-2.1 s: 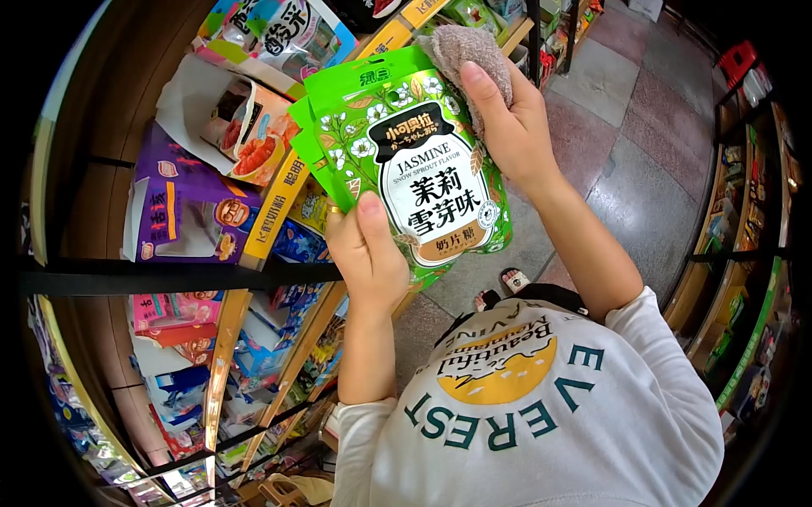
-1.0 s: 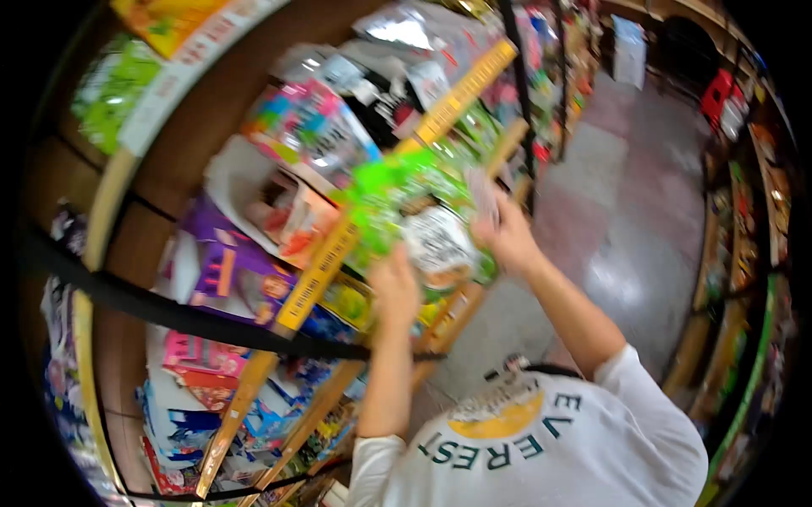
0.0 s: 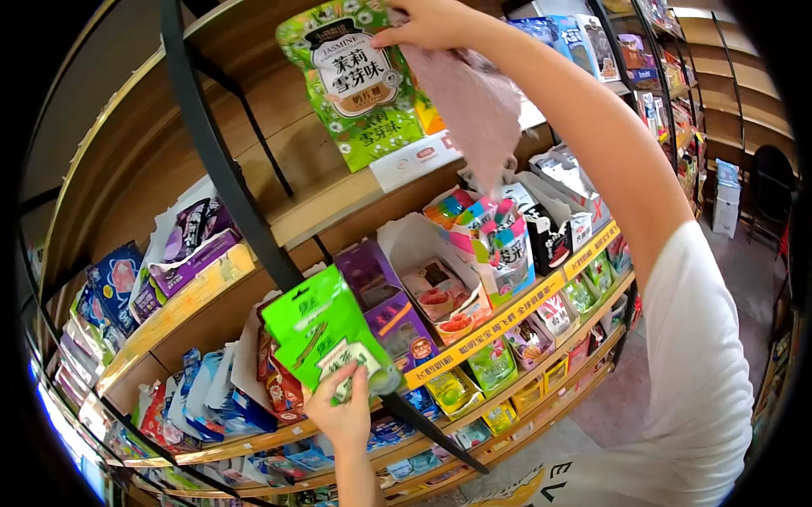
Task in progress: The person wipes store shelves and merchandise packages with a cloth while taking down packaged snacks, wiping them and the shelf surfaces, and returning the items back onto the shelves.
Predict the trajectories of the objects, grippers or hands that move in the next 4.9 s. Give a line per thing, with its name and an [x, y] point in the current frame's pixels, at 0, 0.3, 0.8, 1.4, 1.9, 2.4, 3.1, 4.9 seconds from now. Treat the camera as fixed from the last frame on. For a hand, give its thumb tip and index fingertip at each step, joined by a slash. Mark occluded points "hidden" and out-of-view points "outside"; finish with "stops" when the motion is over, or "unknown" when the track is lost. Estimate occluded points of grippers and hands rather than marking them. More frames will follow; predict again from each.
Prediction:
pinkish-grey cleaning cloth: [476, 108] [424, 104] [436, 122] [551, 198] [605, 259] [616, 280] [629, 290] [608, 319]
green floral jasmine candy pouch: [349, 66] [342, 64] [348, 91] [375, 72] hidden hidden hidden hidden
bunch of green matcha candy pouches: [330, 336] [283, 382] [284, 370] [325, 66] [356, 56] [366, 59] [349, 71] hidden
left hand: [363, 373]/[353, 366] [318, 411]/[309, 406] [305, 404]/[296, 398] [337, 72]/[313, 62] [358, 75]/[343, 70] [376, 91]/[361, 84] [358, 112]/[339, 108] [246, 92]/[236, 80]
right hand: [377, 45]/[385, 25] [355, 43]/[361, 19] [392, 81]/[391, 45] [547, 189]/[540, 150] [611, 272]/[612, 236] [620, 294]/[624, 257] [628, 306]/[636, 270] [608, 329]/[610, 296]

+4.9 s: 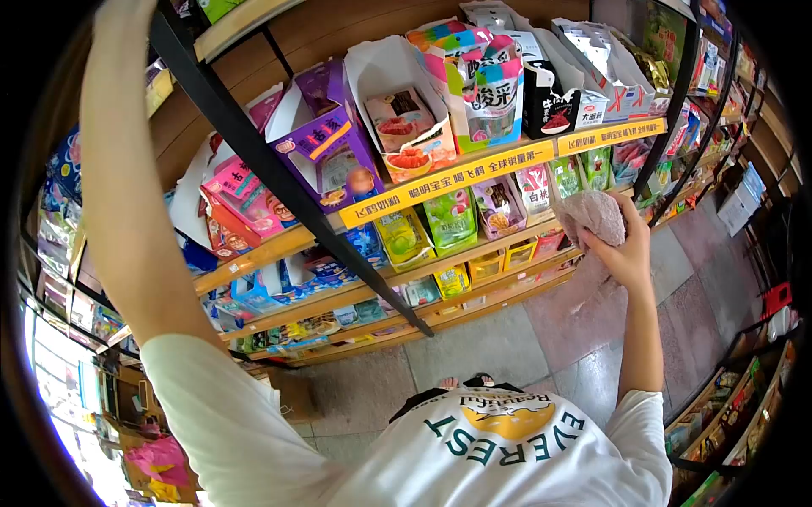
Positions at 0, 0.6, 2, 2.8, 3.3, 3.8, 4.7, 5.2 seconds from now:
pinkish-grey cleaning cloth: [593, 222] [511, 226] [391, 439] [302, 489] [294, 490] [359, 504] outside outside
bunch of green matcha candy pouches: hidden [283, 325] [334, 425] [286, 502] outside [300, 484] [285, 488] [277, 493]
right hand: [589, 234]/[604, 196] [514, 230]/[521, 187] [372, 434]/[371, 418] outside/[308, 494] outside/[285, 502] [315, 488]/[315, 477] outside/[315, 495] outside/[308, 494]

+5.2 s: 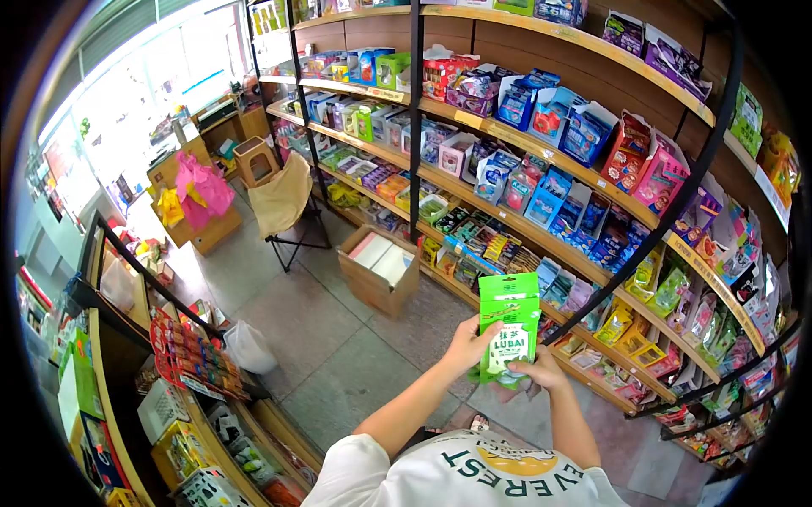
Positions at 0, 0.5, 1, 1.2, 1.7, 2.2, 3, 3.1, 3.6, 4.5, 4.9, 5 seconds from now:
pinkish-grey cleaning cloth: [514, 387] hidden hidden hidden hidden [299, 155] [294, 121] [290, 125] [315, 122] [311, 123] stops
bunch of green matcha candy pouches: [509, 330] [454, 322] [353, 305] [329, 271] [298, 193] [286, 153] [277, 137] [276, 138] [295, 124] [324, 112] [317, 110] [316, 110]
left hand: [501, 324]/[504, 318] [437, 306]/[448, 310] [335, 297]/[345, 301] [313, 264]/[321, 268] [289, 182]/[293, 185] [284, 149]/[286, 152] [277, 134]/[280, 135] [276, 134]/[279, 134] [292, 121]/[294, 124] [314, 117]/[320, 117] [308, 115]/[312, 114] [307, 115]/[310, 114]
right hand: [509, 365]/[511, 356] [486, 325]/[480, 324] [375, 291]/[368, 296] [345, 255]/[340, 263] [318, 179]/[314, 188] [300, 142]/[300, 144] [287, 124]/[293, 128] [282, 129]/[289, 130] [313, 121]/[318, 120] [317, 115]/[325, 117] [312, 115]/[321, 112] [311, 115]/[320, 111]

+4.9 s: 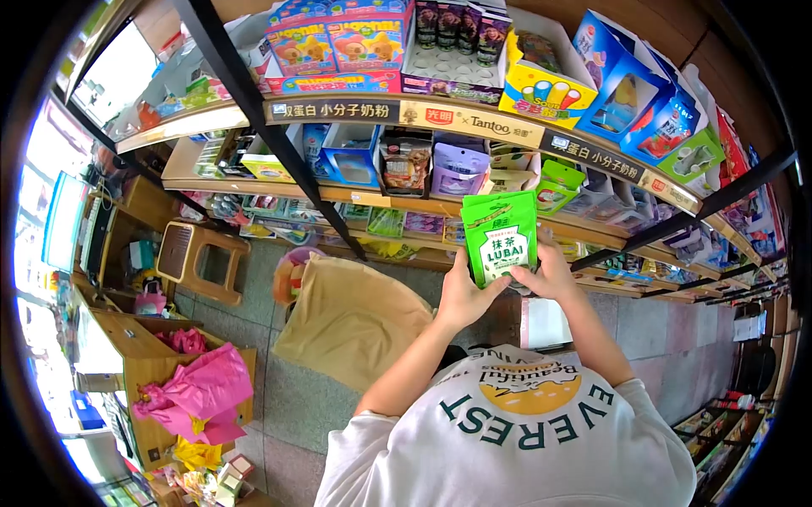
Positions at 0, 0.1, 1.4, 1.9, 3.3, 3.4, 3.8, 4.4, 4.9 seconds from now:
pinkish-grey cleaning cloth: [530, 273] [517, 282] [540, 258] [620, 318] [641, 328] [633, 325] [548, 327] hidden hidden
bunch of green matcha candy pouches: [500, 238] [492, 239] [515, 176] [631, 256] [603, 321] [587, 339] [512, 380] [511, 431] [459, 474]
left hand: [507, 279]/[479, 252] [502, 280]/[472, 252] [532, 222]/[509, 182] [639, 297]/[641, 268] [610, 344]/[595, 316] [601, 358]/[584, 333] [542, 416]/[495, 402] [537, 446]/[507, 439] [487, 491]/[449, 488]
right hand: [514, 271]/[515, 242] [507, 272]/[509, 239] [538, 230]/[551, 181] [625, 295]/[636, 266] [638, 339]/[654, 307] [631, 334]/[645, 302] [554, 340]/[547, 335] [530, 411]/[513, 404] [480, 459]/[460, 444]

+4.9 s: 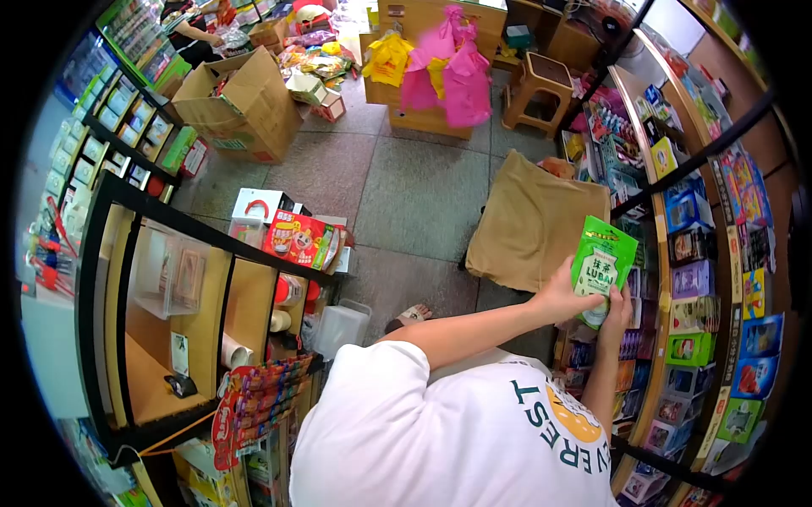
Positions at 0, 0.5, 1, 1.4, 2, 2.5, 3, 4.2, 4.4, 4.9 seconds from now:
pinkish-grey cleaning cloth: hidden [527, 229] [604, 385] outside [602, 485] [621, 497] outside outside stops
bunch of green matcha candy pouches: [600, 270] [494, 181] [571, 276] [603, 338] [638, 411] [663, 420] [696, 423] hidden hidden hidden
left hand: [596, 296]/[588, 261] [496, 203]/[488, 181] [560, 286]/[567, 268] [591, 346]/[598, 332] [627, 419]/[637, 403] [655, 426]/[662, 415] [683, 427]/[693, 418] unknown
right hand: [615, 287]/[614, 272] [541, 225]/[543, 220] [592, 390]/[626, 392] outside [607, 496]/[608, 490] [618, 498]/[625, 501] outside outside stops

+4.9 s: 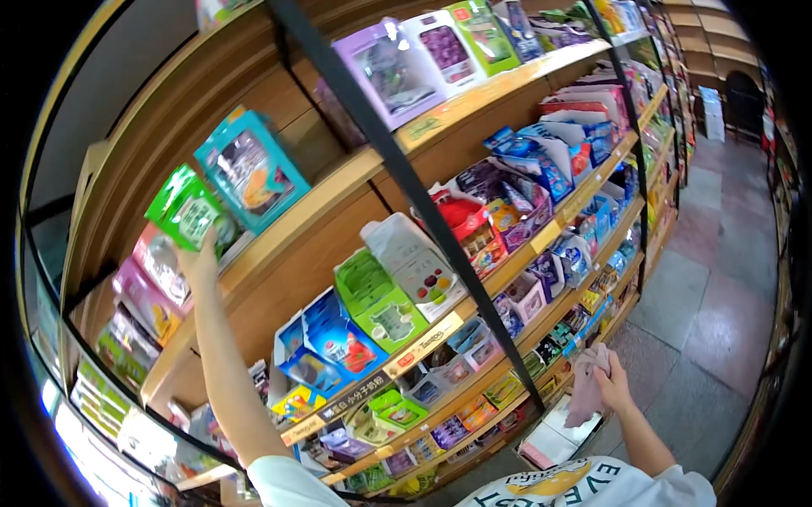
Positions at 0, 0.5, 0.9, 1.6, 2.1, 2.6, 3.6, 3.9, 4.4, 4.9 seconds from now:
pinkish-grey cleaning cloth: [587, 380] [615, 371] [678, 374] [728, 377] [705, 172] [622, 67] [579, 84] [590, 84] [588, 68] [610, 64]
bunch of green matcha candy pouches: [193, 213] [200, 153] [283, 107] [489, 11] outside [569, 26] [584, 24] outside [532, 6] [546, 22]
left hand: [210, 227]/[184, 219] [227, 167]/[190, 166] [309, 124]/[267, 114] [515, 34]/[473, 17] [538, 5]/outside [581, 39]/[559, 28] [599, 40]/[576, 27] [547, 4]/[528, 0] [537, 4]/[528, 8] [555, 28]/[544, 31]
right hand: [597, 368]/[602, 349] [620, 368]/[625, 352] [685, 369]/[688, 355] [737, 371]/[740, 363] [701, 174]/[696, 161] [581, 28]/[571, 25] [541, 33]/[530, 29] [535, 37]/[524, 34] [558, 33]/[548, 31] [583, 41]/[568, 29]

